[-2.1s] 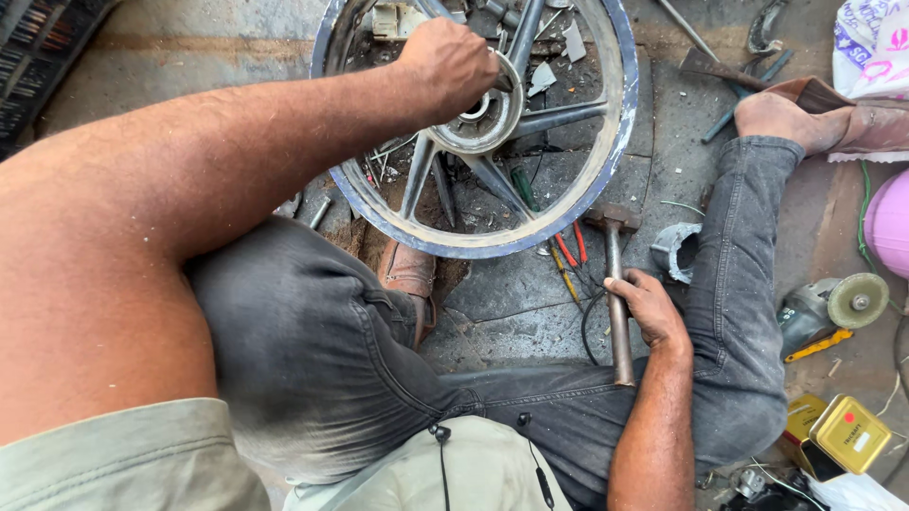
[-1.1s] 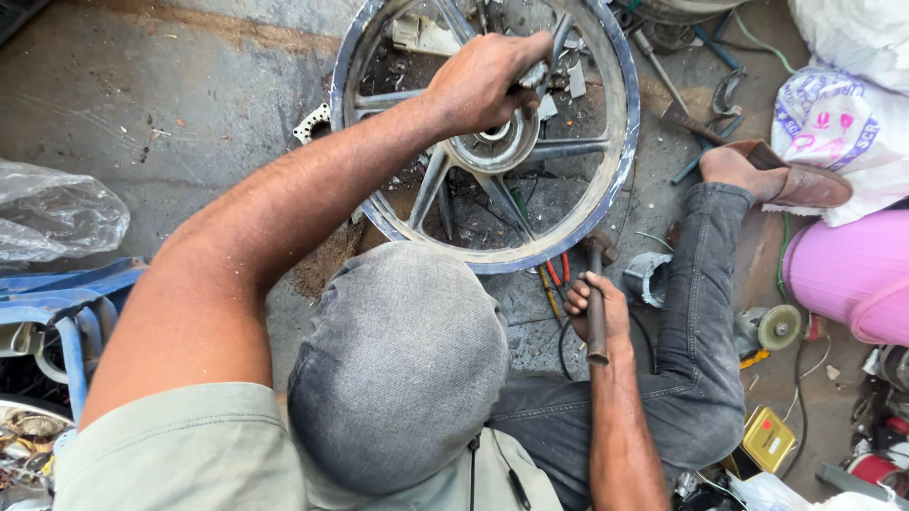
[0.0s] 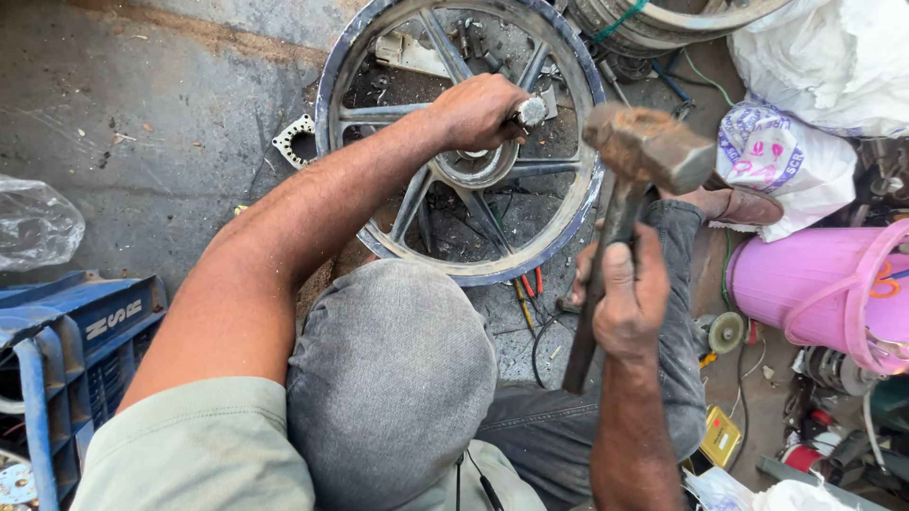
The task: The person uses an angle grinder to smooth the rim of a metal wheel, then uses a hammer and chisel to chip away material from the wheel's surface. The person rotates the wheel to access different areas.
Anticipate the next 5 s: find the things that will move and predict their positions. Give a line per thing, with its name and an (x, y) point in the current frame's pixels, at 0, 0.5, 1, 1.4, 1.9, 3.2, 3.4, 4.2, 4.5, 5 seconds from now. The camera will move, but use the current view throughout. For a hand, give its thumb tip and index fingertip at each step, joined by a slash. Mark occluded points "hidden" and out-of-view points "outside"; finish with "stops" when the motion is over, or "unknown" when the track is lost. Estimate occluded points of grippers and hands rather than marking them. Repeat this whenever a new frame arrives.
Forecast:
sledge hammer with metal handle: (622, 213) (570, 183) (585, 192) (596, 275) (556, 302) (609, 276) (609, 243) (869, 349) (611, 149) (673, 227)
steel chisel: (525, 115) (521, 120) (534, 113) (531, 102) (499, 92) (527, 114) (520, 109) (544, 108) (553, 103) (487, 75)
left hand: (520, 137)/(518, 122) (516, 133)/(525, 125) (527, 131)/(531, 117) (525, 122)/(522, 108) (520, 118)/(518, 104) (564, 99)/(543, 117) (564, 90)/(543, 115) (565, 100)/(559, 108) (567, 99)/(565, 97) (529, 63)/(501, 59)
right hand: (615, 248)/(603, 231) (577, 219)/(569, 214) (591, 218)/(575, 233) (594, 273)/(578, 282) (546, 294)/(545, 304) (593, 290)/(582, 291) (600, 264)/(581, 264) outside/(856, 286) (631, 192)/(624, 219) (675, 240)/(642, 253)

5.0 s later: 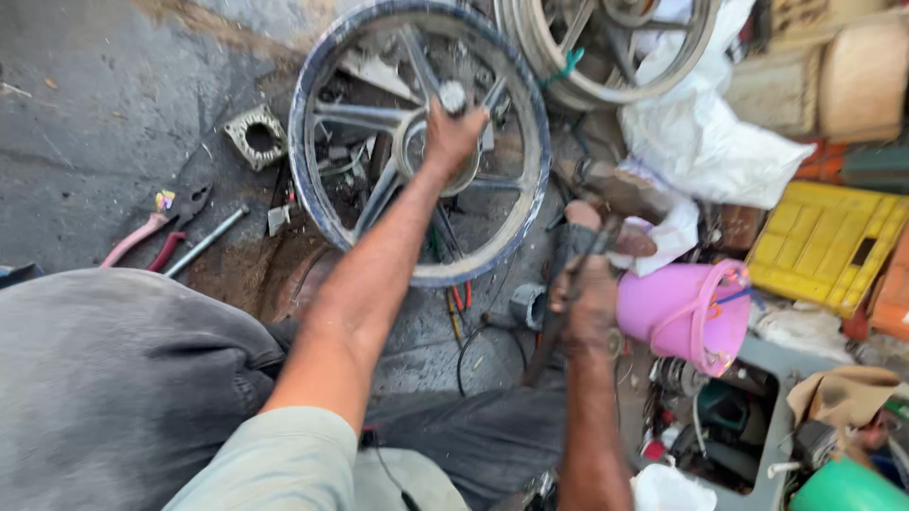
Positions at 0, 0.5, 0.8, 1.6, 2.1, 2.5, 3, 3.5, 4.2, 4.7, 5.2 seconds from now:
sledge hammer with metal handle: (596, 248) (537, 325) (527, 322) (521, 328) (512, 321) (506, 320) (499, 307) (517, 282) (553, 204) (554, 208) (565, 262)
steel chisel: (452, 102) (446, 247) (430, 246) (463, 238) (425, 122) (427, 125) (448, 123) (450, 125) (468, 145) (471, 142) (477, 122)
left hand: (491, 100)/(465, 91) (485, 258)/(479, 257) (467, 261)/(461, 261) (514, 236)/(492, 232) (456, 86)/(448, 107) (455, 90)/(453, 112) (482, 93)/(471, 86) (492, 83)/(476, 96) (514, 138)/(500, 131) (491, 127)/(490, 132) (511, 108)/(489, 141)
right hand: (599, 259)/(572, 269) (524, 320)/(521, 330) (515, 318)/(512, 328) (511, 321)/(506, 327) (501, 316)/(497, 324) (494, 314)/(494, 322) (484, 307)/(487, 319) (499, 284)/(495, 295) (555, 233)/(546, 249) (552, 231)/(540, 257) (566, 285)/(541, 297)

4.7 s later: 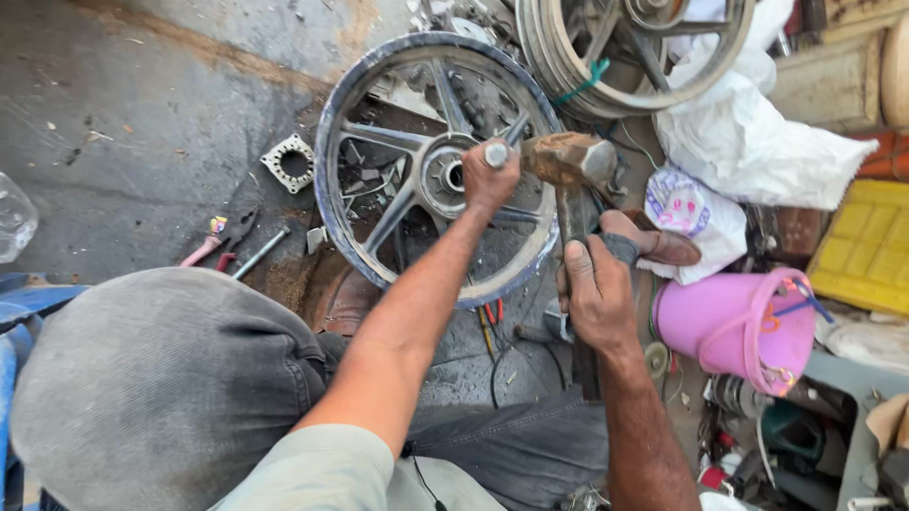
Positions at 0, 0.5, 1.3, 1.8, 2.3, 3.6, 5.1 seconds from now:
sledge hammer with metal handle: (574, 220) (590, 274) (554, 199) (869, 301) (686, 217) (571, 295) (795, 294)
steel chisel: (494, 158) (498, 139) (503, 155) (521, 149) (517, 158) (512, 165) (504, 153)
left hand: (514, 143)/(513, 147) (531, 123)/(511, 156) (539, 154)/(528, 160) (539, 151)/(535, 148) (532, 157)/(529, 156) (538, 161)/(530, 172) (525, 150)/(516, 136)
right hand: (572, 243)/(562, 268) (591, 297)/(567, 310) (556, 219)/(558, 238) outside (696, 252)/(655, 275) (579, 317)/(551, 330) (771, 333)/(719, 328)

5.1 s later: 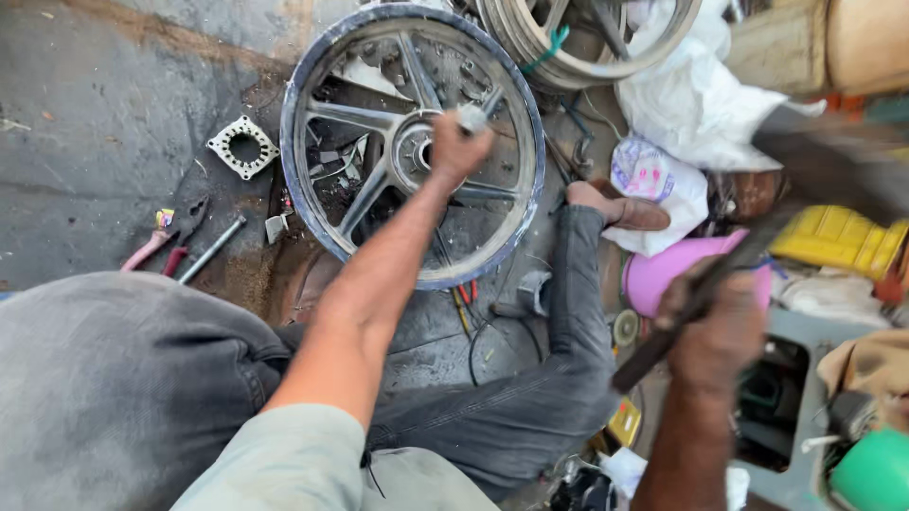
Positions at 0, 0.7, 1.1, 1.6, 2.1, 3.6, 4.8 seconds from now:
sledge hammer with metal handle: (753, 244) (525, 300) (517, 302) (510, 303) (498, 303) (496, 308) (535, 278)
steel chisel: (469, 122) (376, 161) (368, 155) (366, 160) (419, 75) (422, 154) (462, 165)
left hand: (490, 118)/(480, 104) (436, 179)/(429, 136) (428, 178)/(417, 143) (426, 180)/(410, 142) (467, 83)/(455, 91) (470, 147)/(448, 162) (493, 158)/(467, 160)
right hand: (732, 284)/(684, 283) (517, 305)/(504, 312) (506, 304)/(499, 312) (495, 304)/(493, 312) (482, 304)/(484, 314) (478, 307)/(481, 314) (503, 302)/(508, 306)

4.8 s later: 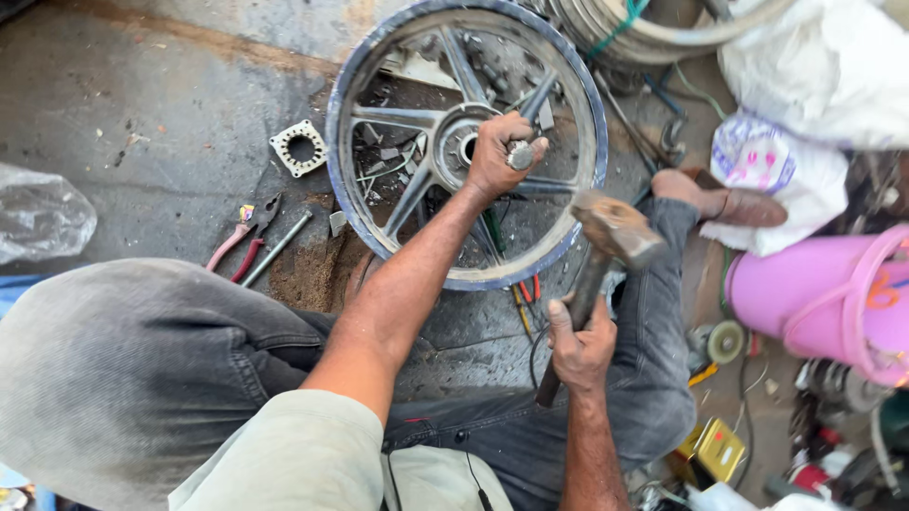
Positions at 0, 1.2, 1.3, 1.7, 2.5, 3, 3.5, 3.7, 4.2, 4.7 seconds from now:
sledge hammer with metal handle: (594, 277) (584, 205) (605, 228) (596, 286) (648, 311) (597, 308) (581, 308) (580, 310) (574, 310) (567, 307)
steel chisel: (518, 155) (530, 135) (539, 129) (579, 159) (593, 301) (491, 341) (478, 315) stops
left hand: (548, 145)/(519, 148) (553, 129)/(546, 103) (559, 122)/(548, 105) (591, 162)/(579, 162) (573, 347)/(579, 332) (447, 364)/(458, 353) (484, 243)/(487, 225) (418, 134)/(412, 114) (421, 274)/(429, 248) (464, 298)/(457, 266)
right hand: (554, 302)/(562, 307) (579, 240)/(565, 257) (603, 266)/(580, 278) (595, 308)/(571, 321) (634, 315)/(632, 328) (583, 311)/(579, 318) (569, 311)/(566, 317) (567, 312)/(565, 317) (561, 314)/(566, 315) (551, 316)/(570, 317)

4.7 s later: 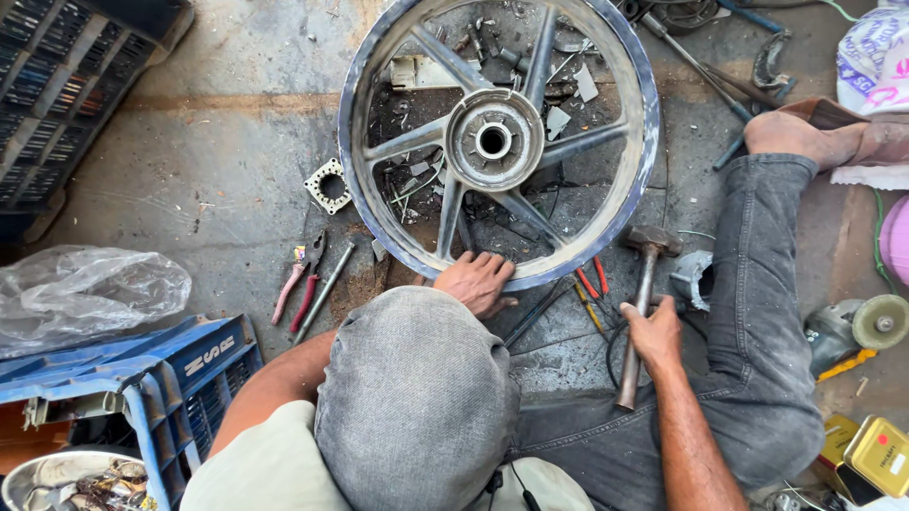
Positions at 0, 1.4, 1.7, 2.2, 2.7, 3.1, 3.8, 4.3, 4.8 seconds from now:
sledge hammer with metal handle: (643, 295) (611, 289) (612, 289) (612, 290) (613, 291) (612, 290) (604, 289) stops
left hand: (512, 305)/(501, 272) (498, 301)/(504, 268) (498, 301)/(505, 268) (498, 304)/(501, 269) (503, 306)/(499, 270) (497, 300)/(498, 270) (496, 300)/(498, 270) (494, 303)/(498, 272) (488, 304)/(497, 273)
right hand: (625, 307)/(650, 305) (585, 310)/(604, 306) (586, 310)/(606, 305) (587, 309)/(607, 303) (588, 310)/(610, 302) (585, 311)/(605, 306) stops

